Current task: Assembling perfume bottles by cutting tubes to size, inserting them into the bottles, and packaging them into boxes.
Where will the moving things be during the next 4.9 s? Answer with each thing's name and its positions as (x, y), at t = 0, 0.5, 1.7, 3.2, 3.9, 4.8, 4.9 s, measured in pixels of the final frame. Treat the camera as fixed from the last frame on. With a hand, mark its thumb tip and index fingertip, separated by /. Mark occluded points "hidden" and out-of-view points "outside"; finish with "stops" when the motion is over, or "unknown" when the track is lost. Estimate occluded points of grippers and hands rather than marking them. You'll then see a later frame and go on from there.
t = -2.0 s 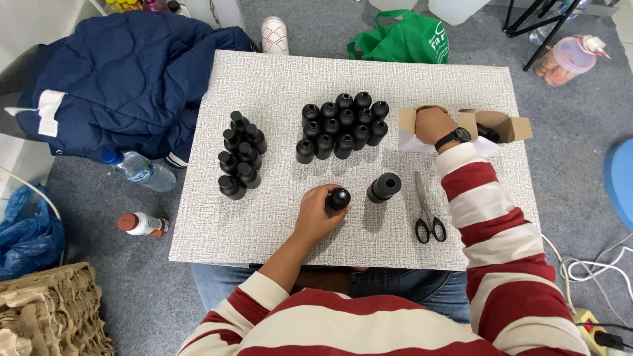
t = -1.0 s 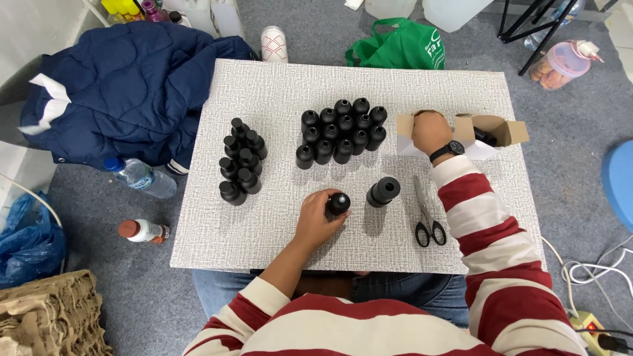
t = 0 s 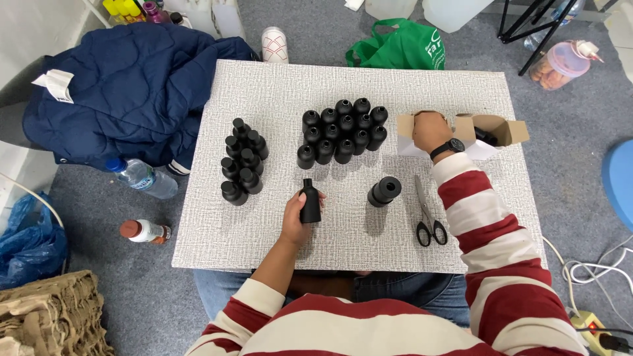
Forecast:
black perfume bottle: (310, 204) (310, 202) (323, 205) (308, 204) (316, 205) stops
right hand: (419, 123)/(422, 130) (418, 124)/(420, 129) (415, 137)/(414, 137) (418, 133)/(417, 134) (427, 130)/(424, 127) (419, 128)/(424, 134) (417, 129)/(422, 134)

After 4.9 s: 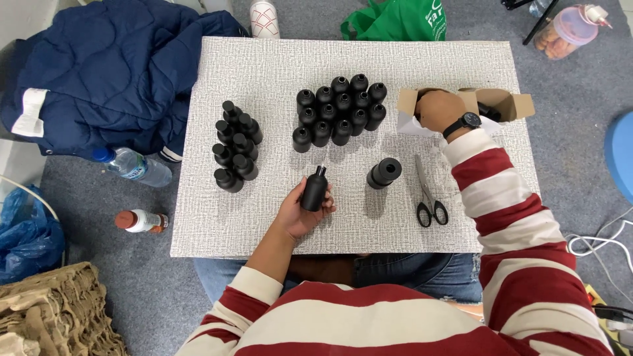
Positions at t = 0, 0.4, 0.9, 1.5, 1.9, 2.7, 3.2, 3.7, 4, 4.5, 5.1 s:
black perfume bottle: (315, 191) (314, 191) (319, 190) (319, 189) (318, 189) (313, 194) (322, 201) (320, 207) (314, 207) stops
left hand: (302, 175)/(328, 185) (301, 176)/(328, 186) (303, 177)/(329, 178) (303, 176)/(329, 177) (304, 176)/(329, 178) (292, 185)/(323, 179) (310, 193)/(333, 195) (310, 199)/(328, 200) (304, 199)/(324, 198) (300, 200)/(321, 202) (301, 202)/(321, 204)
right hand: (420, 106)/(424, 112) (418, 108)/(418, 109) (416, 111)/(423, 110) (438, 107)/(436, 101) (446, 98)/(449, 99) (426, 115)/(416, 106) (420, 115)/(415, 107) (419, 113)/(415, 107) (426, 114)/(417, 103) (433, 106)/(423, 91) (433, 103)/(427, 97)

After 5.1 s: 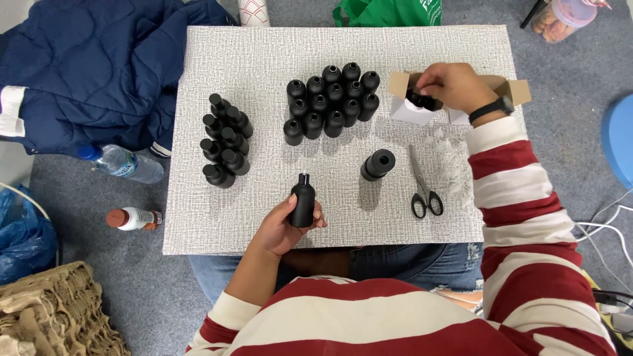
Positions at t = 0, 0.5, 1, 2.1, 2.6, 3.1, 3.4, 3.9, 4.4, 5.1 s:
black perfume bottle: (302, 203) (303, 206) (305, 206) (304, 206) (303, 208) (304, 207) (309, 204) (308, 196) (293, 193) (298, 191)
open white cardboard box of spray nozzles: (415, 101) (415, 101) (415, 101) (415, 101) (451, 72) (413, 111) (416, 115) (354, 139) (339, 164) (341, 167)
left hand: (293, 196)/(313, 198) (294, 199)/(314, 197) (296, 199)/(316, 197) (295, 199)/(316, 196) (295, 201)/(315, 203) (295, 198)/(317, 199) (303, 199)/(319, 193) (305, 190)/(314, 182) (315, 195)/(298, 180) (299, 208)/(304, 202)
right hand: (427, 92)/(420, 86) (413, 102)/(407, 98) (408, 92)/(413, 101) (431, 101)/(435, 92) (461, 92)/(468, 82) (425, 130)/(425, 124) (422, 140)/(423, 134) (365, 165)/(362, 164) (341, 184)/(346, 180) (369, 184)/(378, 140)

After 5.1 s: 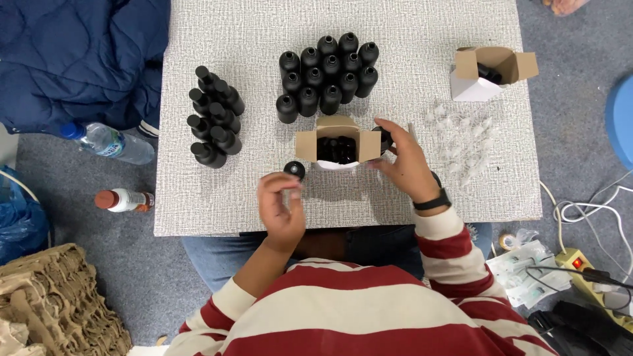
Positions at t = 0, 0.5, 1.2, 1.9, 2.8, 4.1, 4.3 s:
black cylindrical pressing tool: (382, 139) (385, 120) stops
left hand: (294, 188)/(298, 182) (344, 205)/(345, 176) (345, 198)/(345, 170) (339, 194)/(340, 167) (341, 192)/(344, 167) (347, 155)/(345, 150) (347, 154)/(344, 149)
right hand: (367, 164)/(377, 117) (387, 119)/(395, 95) (338, 144)/(340, 150) (331, 136)/(340, 144) (359, 148)/(349, 136) (368, 145)/(367, 139) (367, 144)/(363, 136)

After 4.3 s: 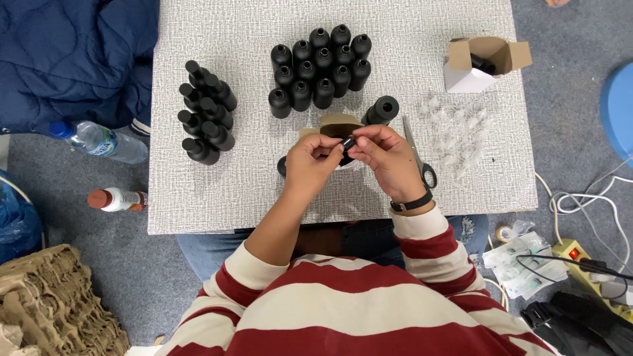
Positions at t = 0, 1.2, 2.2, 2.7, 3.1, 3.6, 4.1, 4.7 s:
black perfume bottle: (282, 165) (282, 165) (282, 165) (282, 165) (283, 168) (282, 166) (315, 163) (325, 181)
open white cardboard box of spray nozzles: (337, 134) (350, 129) (409, 68) stops
small black spray nozzle: (347, 143) hidden hidden hidden hidden hidden (378, 140) (374, 150)
left hand: (341, 150)/(338, 145) (288, 117)/(287, 109) (259, 143)/(252, 137) (300, 187)/(283, 143) (298, 181)/(289, 157) (295, 170)/(285, 150) (306, 150)/(330, 144) (328, 170)/(347, 163)
right hand: (360, 139)/(357, 132) (363, 154)/(369, 149) (423, 83)/(428, 77) (424, 85)/(424, 72) (421, 85)/(421, 75) (427, 86)/(442, 67) (392, 133)/(378, 134) (386, 152)/(378, 139)

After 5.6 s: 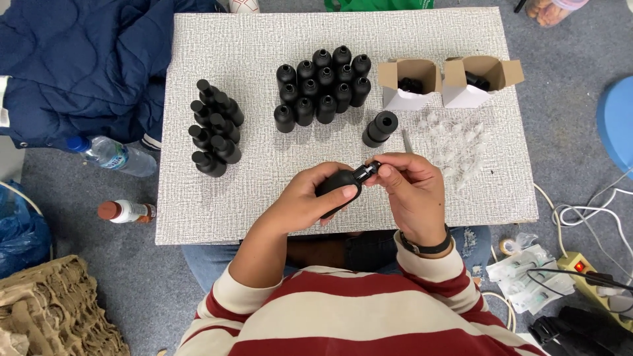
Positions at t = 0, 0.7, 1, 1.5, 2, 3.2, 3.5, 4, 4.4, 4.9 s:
black perfume bottle: (338, 190) (338, 192) (336, 197) (332, 202) (327, 210) (333, 195) (342, 164) (355, 172) (359, 178) (355, 185)
small black spray nozzle: (373, 167) (369, 170) (370, 173) (366, 184) (362, 209) (362, 182) (345, 130) (355, 139) (353, 142) (348, 148)
left hand: (350, 190)/(356, 180) (350, 187)/(355, 183) (346, 182)/(357, 188) (345, 187)/(353, 198) (343, 211)/(341, 210) (346, 195)/(351, 185) (345, 167)/(348, 142) (341, 156)/(353, 141) (342, 153)/(353, 148) (345, 154)/(356, 151)
right hand: (382, 167)/(378, 157) (376, 170)/(375, 160) (376, 173)/(374, 164) (372, 178)/(370, 181) (365, 209)/(367, 208) (367, 183)/(360, 174) (349, 175)/(352, 139) (351, 188)/(353, 160) (361, 189)/(354, 161) (364, 197)/(347, 169)

